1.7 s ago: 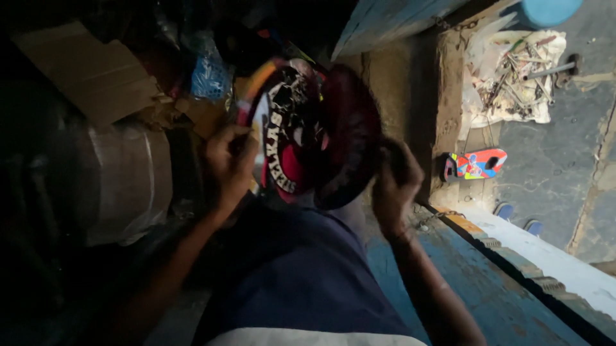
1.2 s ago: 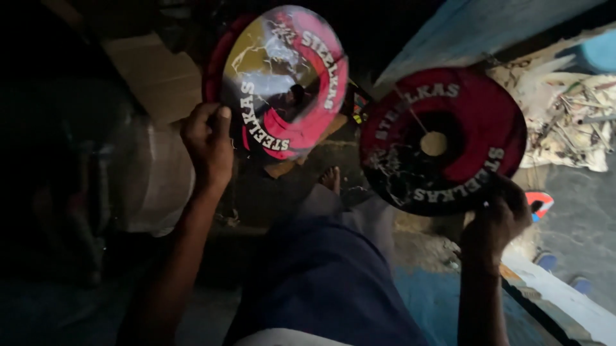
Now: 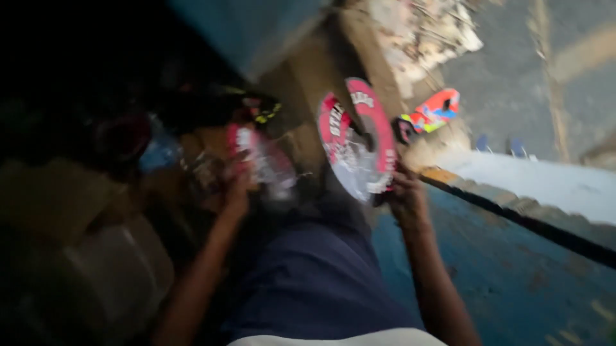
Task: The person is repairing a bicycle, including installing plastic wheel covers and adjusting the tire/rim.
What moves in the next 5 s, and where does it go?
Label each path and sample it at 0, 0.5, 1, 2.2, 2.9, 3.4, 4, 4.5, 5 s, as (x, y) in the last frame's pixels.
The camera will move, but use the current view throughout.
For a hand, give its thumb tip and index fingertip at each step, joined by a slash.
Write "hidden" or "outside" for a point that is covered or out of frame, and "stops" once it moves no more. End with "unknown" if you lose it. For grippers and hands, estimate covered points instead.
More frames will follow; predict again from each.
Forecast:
pink and black wheel cover: (262, 161) (364, 138) (605, 76) outside outside outside hidden hidden hidden
pink and black wheel cover: (357, 140) (411, 184) (534, 208) outside outside outside outside outside outside
left hand: (245, 172)/(250, 163) (325, 143)/(308, 116) (514, 85)/(504, 91) outside outside outside outside outside outside
right hand: (392, 172)/(390, 152) (437, 205)/(440, 203) (562, 228)/(568, 232) outside outside outside outside outside outside

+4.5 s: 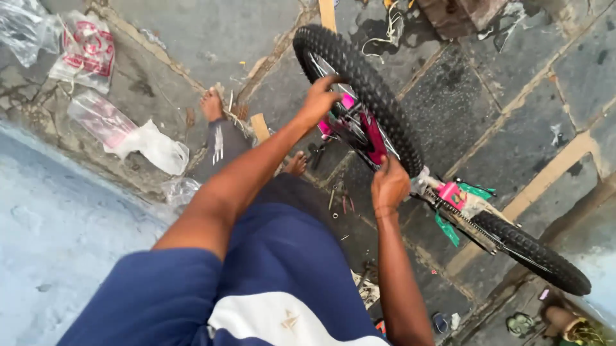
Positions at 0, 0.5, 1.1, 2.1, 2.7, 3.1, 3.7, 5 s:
pink and black wheel cover: (362, 135) (367, 139) (354, 129) (346, 114) (339, 115) (338, 113) (336, 112) (337, 117)
bicycle with black knobby tires: (424, 181) (424, 181) (424, 181) (424, 181) (424, 181) (435, 173) (432, 169) (409, 160)
left hand: (337, 98)/(340, 79) (341, 100)/(349, 83) (341, 92)/(349, 81) (321, 99)/(320, 82) (331, 75)/(332, 70) (329, 77)/(327, 70) (329, 72)/(328, 66) (329, 76)/(331, 72)
right hand: (382, 159)/(384, 157) (397, 171)/(396, 168) (377, 165)/(387, 162) (381, 154)/(382, 153) (379, 153)/(397, 139) (383, 151)/(414, 133) (384, 155)/(416, 144) (373, 145)/(392, 137)

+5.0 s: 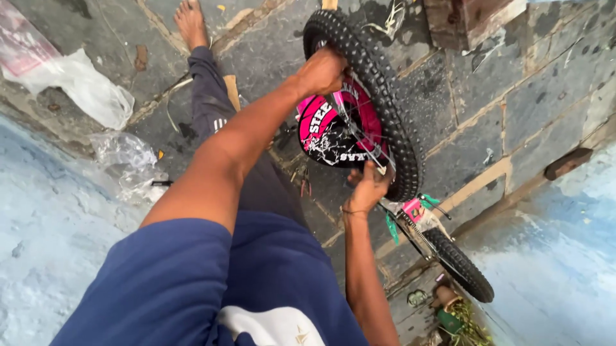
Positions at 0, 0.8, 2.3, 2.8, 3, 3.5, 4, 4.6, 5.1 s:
pink and black wheel cover: (340, 125) (340, 121) (346, 120) (347, 122) (348, 122) (354, 120) (355, 114) (356, 111) (348, 104)
left hand: (341, 76)/(344, 71) (339, 69)/(347, 60) (332, 113)/(323, 110) (319, 69)/(317, 73) (323, 59)/(317, 70) (331, 72)/(326, 76) (331, 82)/(328, 92) (337, 77)/(328, 82) (325, 88)/(321, 96)
right hand: (372, 166)/(391, 161) (366, 158)/(394, 151) (391, 167)/(427, 155) (393, 174)/(428, 161) (391, 175)/(426, 163) (381, 195)/(396, 185) (345, 138)/(367, 111) (343, 133)/(361, 105) (347, 152)/(355, 133)

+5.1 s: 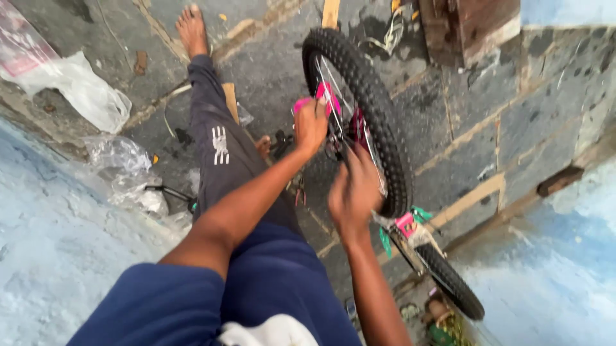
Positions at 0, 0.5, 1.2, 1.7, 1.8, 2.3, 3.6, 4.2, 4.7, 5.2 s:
pink and black wheel cover: (346, 117) (346, 120) (336, 122) (352, 127) (352, 125) (355, 127) hidden hidden hidden hidden
bicycle with black knobby tires: (398, 211) (398, 196) (393, 210) (393, 210) (393, 210) (393, 201) (448, 289) (442, 257) (437, 238) (431, 221)
left hand: (324, 101)/(320, 109) (313, 111)/(309, 115) (312, 121)/(308, 123) (332, 91)/(324, 96) (333, 91)/(325, 90) (331, 85)/(330, 91) (471, 302)/(420, 261) (400, 89)/(391, 92) unknown
right hand: (344, 167)/(353, 149) (389, 172)/(416, 162) (349, 152)/(374, 136) (352, 158)/(374, 133) (350, 159)/(373, 134) (388, 173)/(417, 157) (275, 244)/(274, 246) (465, 284)/(459, 275) unknown

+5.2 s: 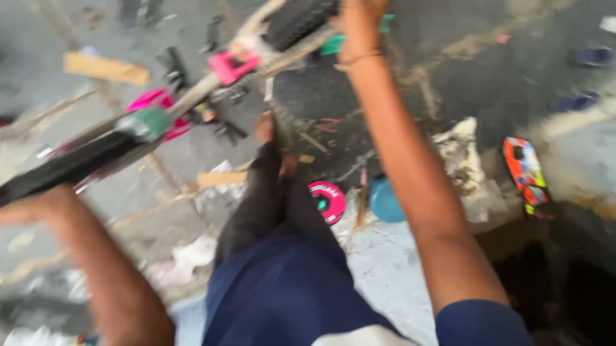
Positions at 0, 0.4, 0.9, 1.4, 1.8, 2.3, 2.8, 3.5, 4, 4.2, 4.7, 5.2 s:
bicycle with black knobby tires: (207, 86) (194, 74) (315, 8) stops
left hand: outside/(5, 182) outside (319, 55)/(328, 58) (364, 33)/(360, 28) (357, 38)/(360, 30) (375, 17)/(353, 28) (360, 26)/(337, 32) (362, 24)/(363, 18) (357, 29)/(361, 24) (349, 30)/(359, 23) stops
right hand: outside (337, 60)/(355, 38) outside outside outside outside outside outside outside outside outside outside

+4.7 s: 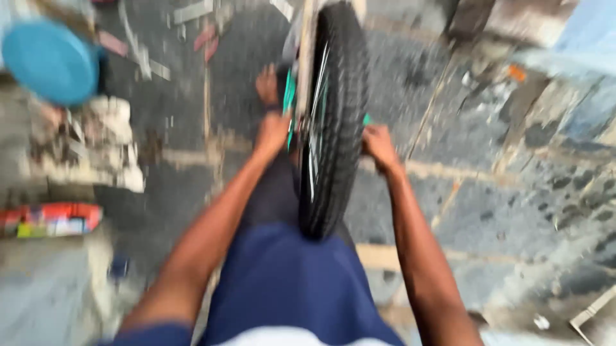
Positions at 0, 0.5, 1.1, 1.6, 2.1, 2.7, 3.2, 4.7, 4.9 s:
left hand: (292, 106)/(292, 119) (292, 108)/(292, 120) (290, 107)/(290, 119) (291, 107)/(291, 120) (293, 117)/(294, 117) (289, 117)/(291, 117) (288, 118)/(288, 120) (279, 116)/(280, 121) (283, 129)/(284, 124)
right hand: (363, 130)/(360, 134) (367, 128)/(366, 131) (366, 131)/(362, 124) (363, 132)/(357, 124) (367, 126)/(365, 127) (366, 138)/(362, 130) (368, 135)/(363, 123) (423, 133)/(411, 153) (372, 215)/(363, 224)

